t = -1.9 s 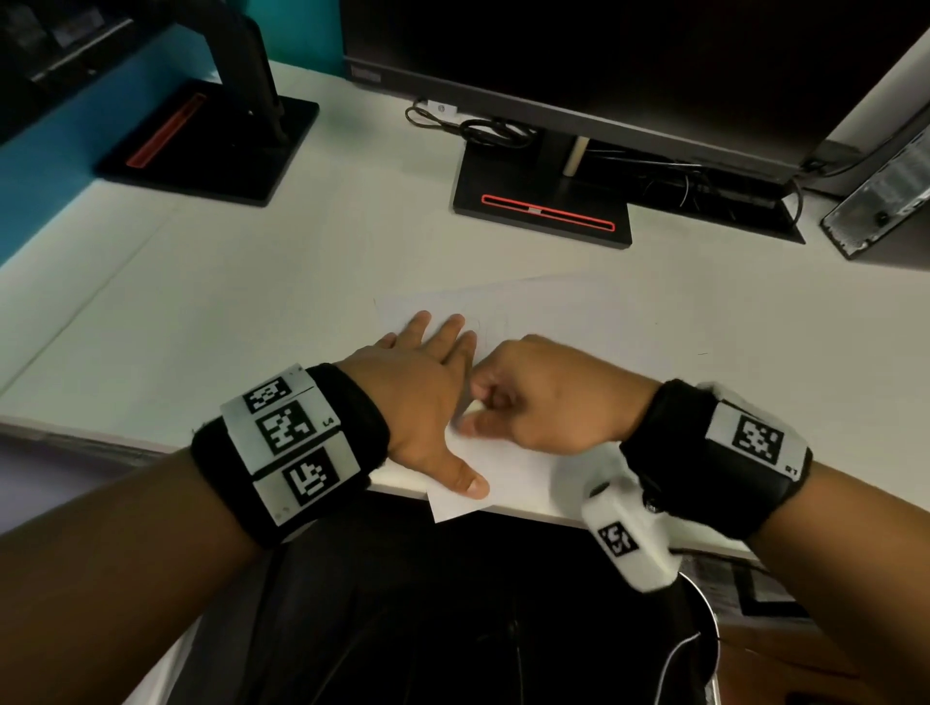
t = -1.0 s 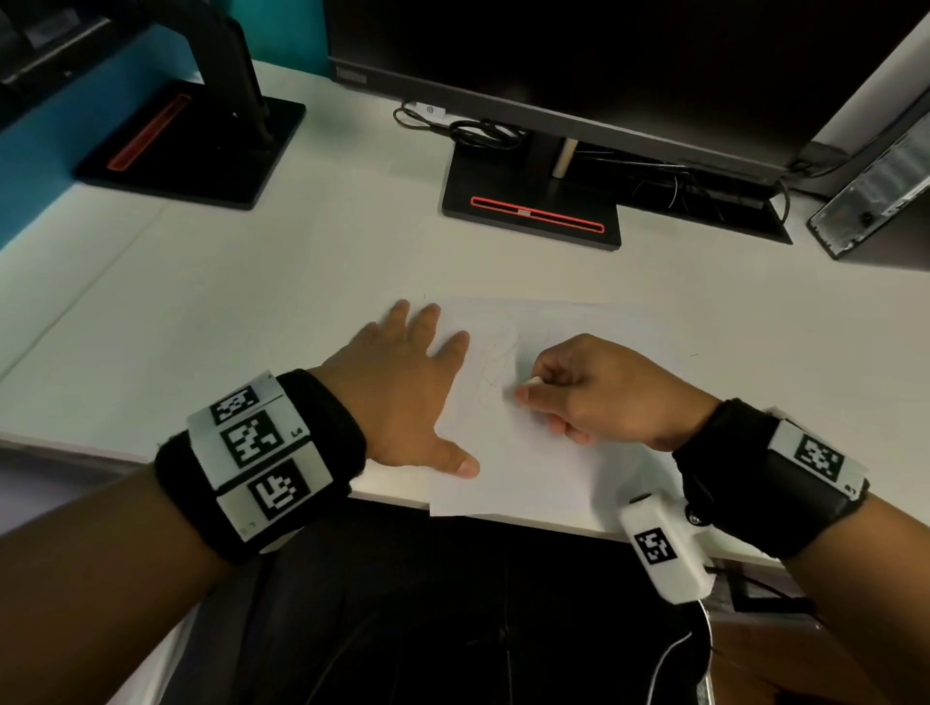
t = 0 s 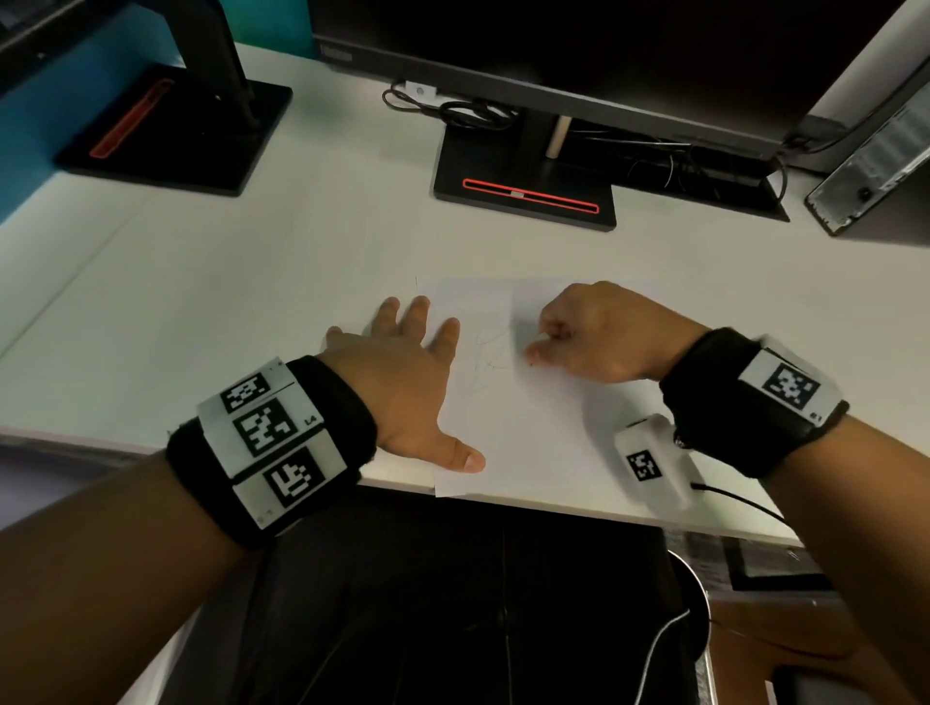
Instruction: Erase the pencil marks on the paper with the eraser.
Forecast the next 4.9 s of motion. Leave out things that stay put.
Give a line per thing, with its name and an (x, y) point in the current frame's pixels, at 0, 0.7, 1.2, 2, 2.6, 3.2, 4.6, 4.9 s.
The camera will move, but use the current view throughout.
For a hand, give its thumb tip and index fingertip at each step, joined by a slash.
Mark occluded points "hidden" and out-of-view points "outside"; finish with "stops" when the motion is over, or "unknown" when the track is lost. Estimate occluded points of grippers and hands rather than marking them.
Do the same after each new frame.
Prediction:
white sheet of paper: (545, 392) (540, 410) (541, 413) (541, 392) (538, 389) (537, 391) (548, 406) (548, 407)
small white eraser: hidden hidden (463, 379) (470, 355) (474, 337) (472, 341) (487, 329) (510, 308)
left hand: (479, 466)/(449, 322) (479, 465)/(449, 324) (478, 468)/(449, 323) (479, 465)/(449, 323) (478, 469)/(445, 322) (479, 470)/(444, 322) (484, 447)/(452, 312) (487, 453)/(450, 311)
right hand: (522, 348)/(568, 354) (460, 382)/(500, 392) (457, 383)/(501, 389) (497, 321)/(546, 326) (467, 342)/(519, 349) (462, 347)/(510, 353) (479, 332)/(514, 353) (499, 312)/(537, 327)

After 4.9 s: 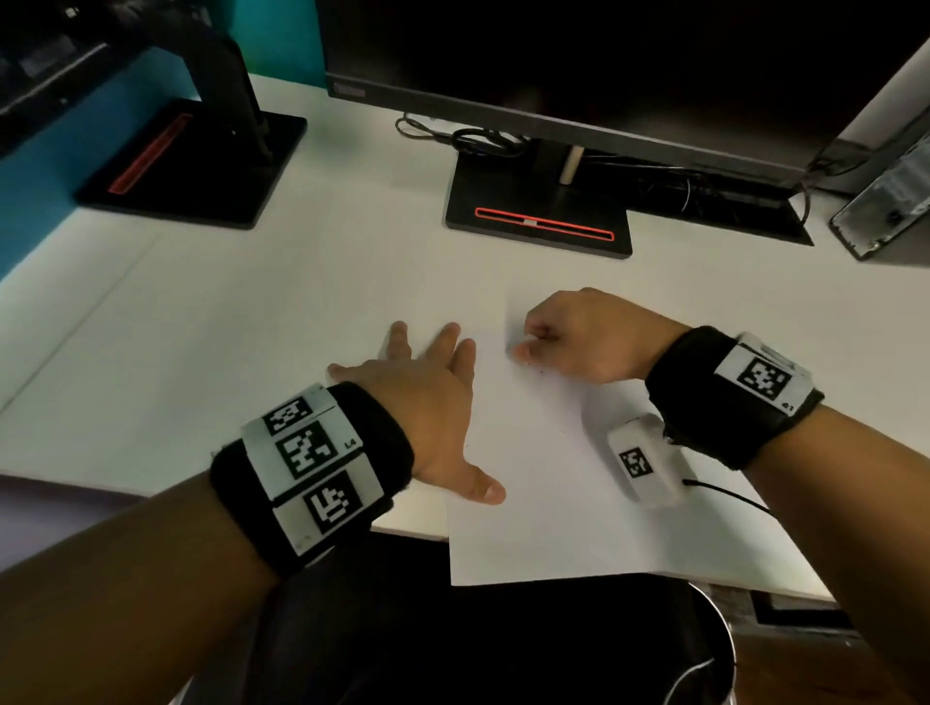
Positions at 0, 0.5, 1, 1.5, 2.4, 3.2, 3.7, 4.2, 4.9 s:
small white eraser: (523, 342) hidden hidden hidden hidden (541, 388) (550, 393) hidden hidden
right hand: (512, 347)/(551, 362) (532, 333)/(574, 350) (543, 335)/(585, 349) (544, 340)/(586, 358) (565, 341)/(605, 361) (527, 393)/(572, 408) (534, 401)/(582, 417) (561, 379)/(610, 397) (552, 406)/(602, 420)

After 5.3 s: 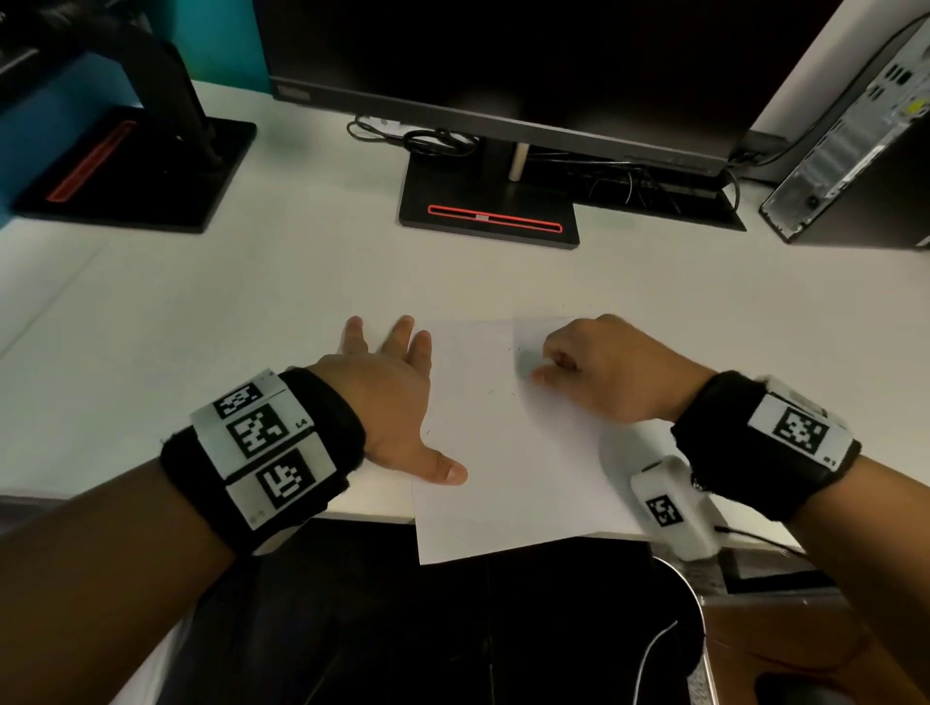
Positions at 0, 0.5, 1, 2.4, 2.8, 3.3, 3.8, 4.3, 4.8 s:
small white eraser: hidden (518, 416) (541, 414) (522, 330) (532, 321) (510, 325) (493, 332) (532, 327) (572, 322)
right hand: (536, 368)/(580, 381) (513, 417)/(561, 428) (533, 416)/(584, 427) (517, 335)/(556, 346) (526, 324)/(565, 336) (507, 330)/(543, 342) (489, 334)/(530, 344) (476, 327)/(518, 342) (490, 330)/(531, 341)

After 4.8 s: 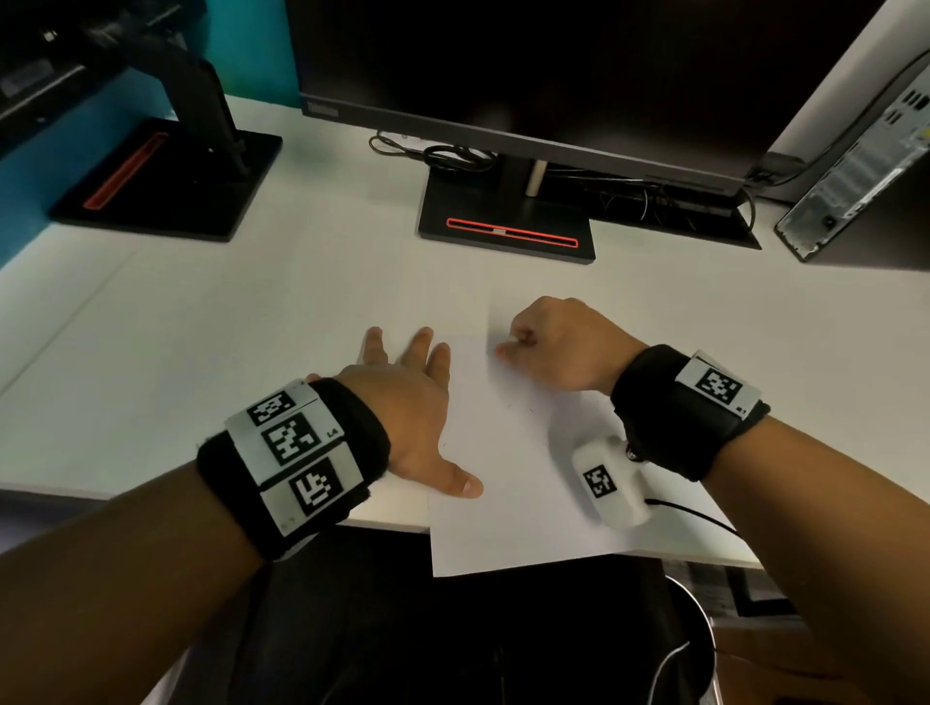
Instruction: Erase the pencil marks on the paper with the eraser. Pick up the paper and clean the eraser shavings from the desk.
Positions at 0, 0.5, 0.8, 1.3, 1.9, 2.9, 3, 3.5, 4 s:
white sheet of paper: (543, 448) (542, 448) (555, 452) (553, 409) (636, 250) (669, 216) (667, 213) (634, 221) (596, 256)
small white eraser: (588, 336) (629, 331) (676, 373) (720, 346) (788, 239) (816, 243) (820, 238) (802, 225) (776, 216)
left hand: (480, 492)/(438, 351) (476, 497)/(439, 351) (468, 394)/(452, 343) (471, 335)/(477, 322) (505, 148)/(513, 125) (535, 118)/(533, 87) (532, 119)/(528, 83) (502, 118)/(500, 69) (468, 141)/(463, 90)
right hand: (507, 342)/(548, 354) (608, 330)/(624, 363) (662, 373)/(667, 403) (702, 343)/(716, 382) (781, 239)/(768, 245) (804, 251)/(799, 243) (805, 248)/(798, 241) (798, 224)/(775, 229) (769, 213)/(759, 233)

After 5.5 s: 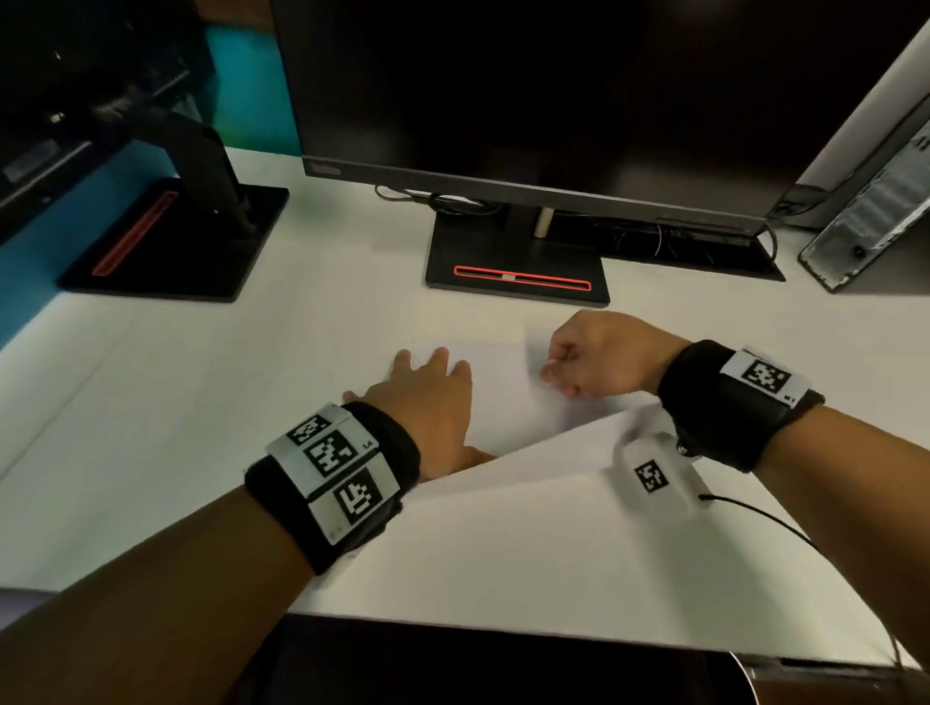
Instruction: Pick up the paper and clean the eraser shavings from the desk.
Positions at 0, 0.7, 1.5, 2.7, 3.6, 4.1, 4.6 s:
white sheet of paper: (506, 416) (504, 416) (545, 443) (630, 275) (274, 363) (255, 401) (255, 401)
small white eraser: hidden hidden hidden (774, 286) (420, 359) (272, 389) (272, 389)
left hand: (484, 461)/(457, 370) (477, 454)/(456, 370) (490, 480)/(463, 362) (510, 289)/(519, 199) (200, 410)/(98, 311) (196, 415)/(68, 319) unknown
right hand: (540, 373)/(562, 390) (521, 363)/(542, 385) (641, 406)/(659, 409) (752, 296)/(767, 310) (346, 357)/(367, 377) (321, 370)/(337, 381) unknown

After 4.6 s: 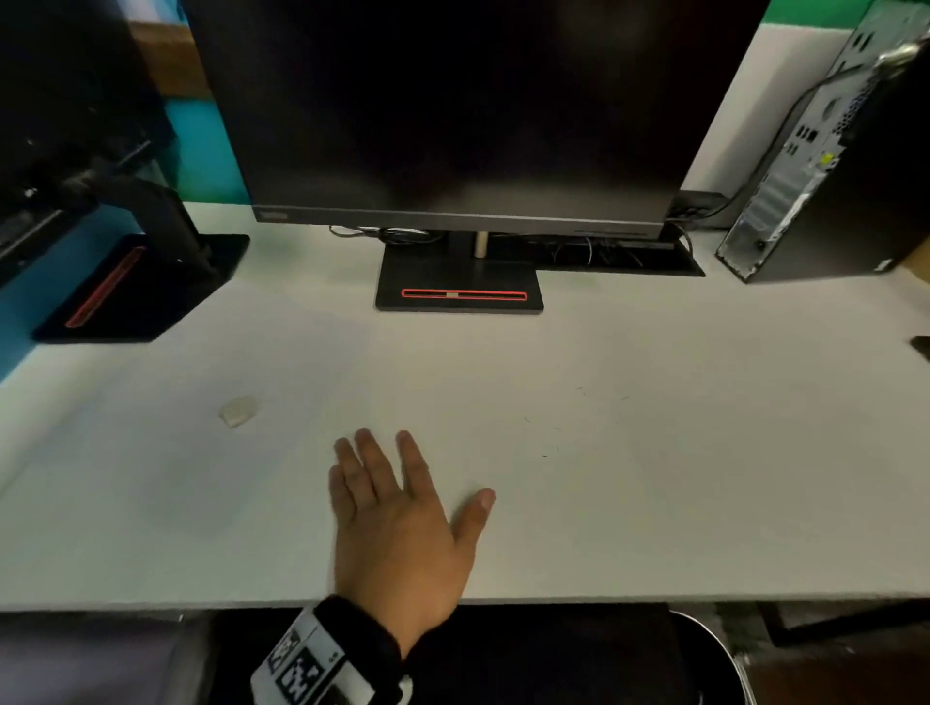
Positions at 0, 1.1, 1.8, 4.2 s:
dark eraser shavings: (564, 429) hidden (585, 452) hidden

